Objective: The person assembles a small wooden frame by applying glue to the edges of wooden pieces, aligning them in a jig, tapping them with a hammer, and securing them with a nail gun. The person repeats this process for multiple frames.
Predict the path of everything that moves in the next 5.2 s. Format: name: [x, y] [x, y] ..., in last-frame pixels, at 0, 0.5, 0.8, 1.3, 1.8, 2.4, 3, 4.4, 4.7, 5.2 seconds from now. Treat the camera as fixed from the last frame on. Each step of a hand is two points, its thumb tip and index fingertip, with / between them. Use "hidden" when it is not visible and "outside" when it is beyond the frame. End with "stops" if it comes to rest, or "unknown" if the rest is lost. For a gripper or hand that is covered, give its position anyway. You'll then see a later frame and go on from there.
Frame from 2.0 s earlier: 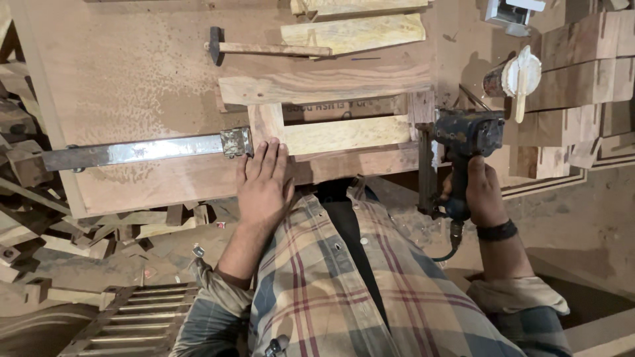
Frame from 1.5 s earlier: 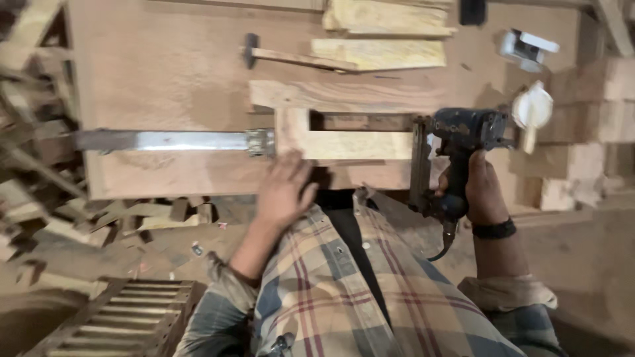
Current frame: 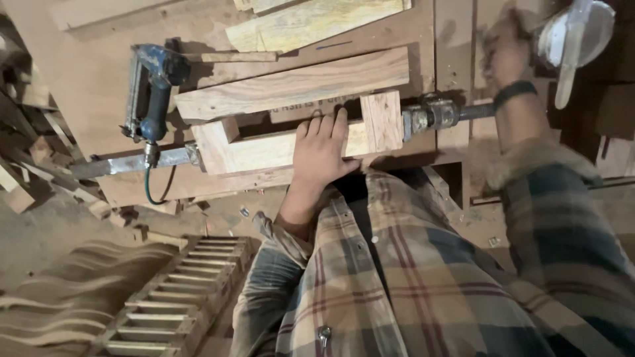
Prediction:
U-shaped wooden frame: [298, 149] [302, 155] [305, 153] [303, 150] [304, 132] [301, 141] outside outside stops
long metal bar clamp: [184, 156] [418, 124] [414, 105] [413, 120] [417, 127] [288, 139] [288, 139] [250, 143] [268, 130] [289, 121]
brown board with thin yellow strip: hidden hidden hidden hidden hidden hidden [234, 134] [271, 90] [265, 98] [278, 95]
left hand: [356, 159]/[342, 108] [357, 161]/[344, 117] [357, 157]/[346, 117] [359, 159]/[344, 113] [353, 153]/[346, 111] [347, 177]/[331, 137] [131, 112]/[185, 91] [218, 166]/[209, 145] [267, 159]/[254, 131] [293, 143]/[265, 107]
right hand: [515, 8]/[493, 31] [541, 145]/[500, 150] [560, 86]/[531, 94] [506, 132]/[503, 134] [546, 84]/[527, 71] [461, 154]/[456, 157] [247, 159]/[224, 112] [288, 89]/[276, 69] [344, 104]/[354, 77] [588, 158]/outside

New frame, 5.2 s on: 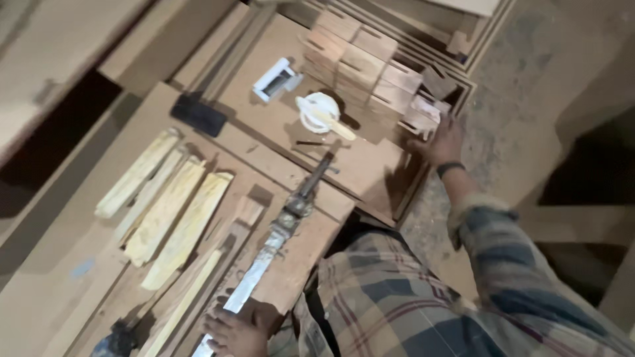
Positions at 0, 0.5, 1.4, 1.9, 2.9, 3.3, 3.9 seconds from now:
long metal bar clamp: [238, 302] [231, 312] [224, 323] [222, 328] [224, 320] stops
slotted wooden block: [419, 119] [419, 119] [419, 119] [419, 119] [310, 261] [270, 342] [266, 331]
slotted wooden block: [439, 83] [430, 81] [403, 161] [401, 157] [336, 226] [299, 310] [284, 301]
left hand: [258, 313]/[213, 310] [254, 322]/[202, 316] [255, 318]/[203, 318] [257, 308]/[205, 315] [296, 301]/[287, 279] [289, 334]/[246, 325] [298, 335]/[244, 334]
right hand: [410, 142]/[443, 112] [425, 90]/[442, 66] [406, 151]/[406, 147] [396, 167]/[405, 146] [362, 214]/[322, 218] [298, 302]/[272, 302] [293, 285]/[284, 281]

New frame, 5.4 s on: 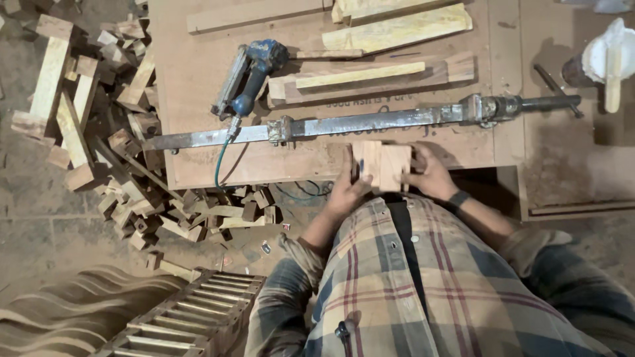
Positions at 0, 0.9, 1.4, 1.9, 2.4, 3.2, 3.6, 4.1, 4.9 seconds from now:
slotted wooden block: [395, 167] [389, 155] stops
flat wooden glue stick: [613, 67] [613, 67] [623, 55] [631, 57] [612, 91] [402, 199] [358, 191] [358, 185] [353, 196]
left hand: [373, 179]/[347, 146] [377, 176]/[379, 140] [375, 176]/[376, 137] [370, 178]/[375, 139] [381, 175]/[380, 135] [366, 149]/[373, 119] [368, 153]/[370, 119] [369, 152]/[371, 121] [369, 152]/[368, 126]
right hand: [397, 177]/[406, 141] [576, 138]/[587, 132] [610, 75]/outside [634, 78]/[632, 73] [621, 99]/[616, 103] [409, 225]/[409, 213] [362, 213]/[366, 198] [358, 225]/[367, 204] [355, 225]/[359, 208]

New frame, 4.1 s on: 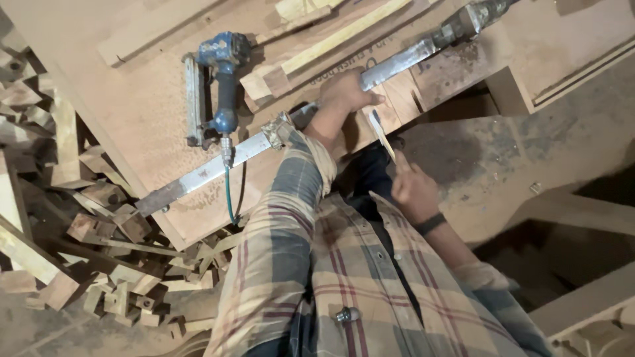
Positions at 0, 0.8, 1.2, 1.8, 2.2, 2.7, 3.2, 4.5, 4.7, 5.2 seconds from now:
flat wooden glue stick: [385, 141] [390, 153] [391, 164] [396, 169] [388, 148] [385, 146] [427, 171] [425, 120] [443, 127] [436, 114]
left hand: [382, 102]/[365, 72] [382, 103]/[365, 78] [382, 103]/[365, 77] [381, 105]/[360, 79] [381, 104]/[361, 77] [382, 104]/[365, 80] [378, 104]/[361, 77] [396, 94]/[376, 65] [395, 93]/[373, 62] [394, 93]/[376, 68]
right hand: [404, 179]/[402, 156] [404, 180]/[402, 162] [394, 187]/[394, 167] [395, 202]/[406, 181] [401, 180]/[401, 163] [399, 177]/[397, 159] [426, 196]/[438, 172] [434, 144]/[431, 142] [447, 151]/[446, 131] [442, 146]/[441, 128]

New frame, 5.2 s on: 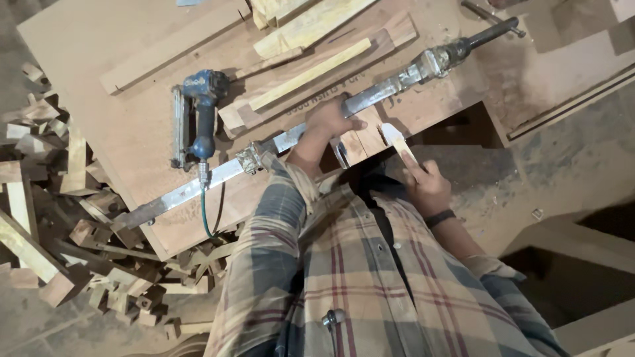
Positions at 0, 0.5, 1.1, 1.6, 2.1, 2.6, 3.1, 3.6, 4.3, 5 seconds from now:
flat wooden glue stick: [402, 149] [538, 49] outside [527, 29] [403, 150] [396, 157] [398, 162] [392, 157] [404, 157] [410, 157]
right hand: [411, 178]/[409, 161] [537, 86]/[545, 71] outside [549, 47]/[537, 40] [420, 166]/[417, 156] [405, 176]/[404, 162] [414, 193]/[413, 179] [401, 176]/[399, 161] [409, 178]/[408, 160] [418, 180]/[418, 163]

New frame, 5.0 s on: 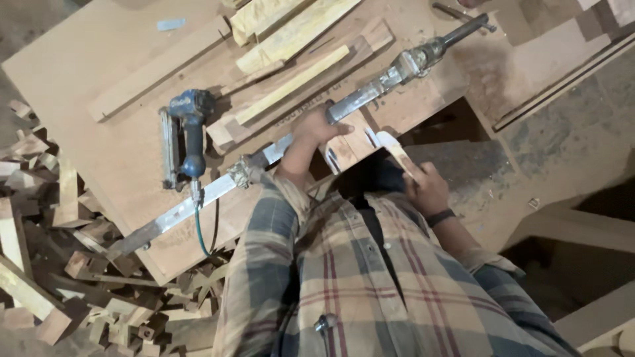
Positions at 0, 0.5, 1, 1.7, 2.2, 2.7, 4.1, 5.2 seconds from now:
slotted wooden block: [338, 152] [338, 152] [338, 152] [338, 152] [338, 152] [336, 133] [334, 143] [332, 134]
flat wooden glue stick: [400, 156] outside outside outside outside outside outside hidden
wide yellow wooden plank: [273, 14] [273, 14] [273, 14] outside [420, 113] [393, 112] [378, 121] [357, 121]
left hand: [352, 131]/[332, 105] [354, 126]/[330, 95] [299, 54]/[281, 46] [297, 43]/[273, 11] [356, 172]/[320, 139] [346, 165]/[332, 166] [351, 164]/[318, 127] [367, 188]/[336, 165]
right hand: [410, 177]/[408, 161] [521, 14]/outside outside [437, 132]/[432, 132] [371, 149]/[372, 118] [356, 150]/[355, 128] [348, 167]/[336, 135] [342, 160]/[337, 150]

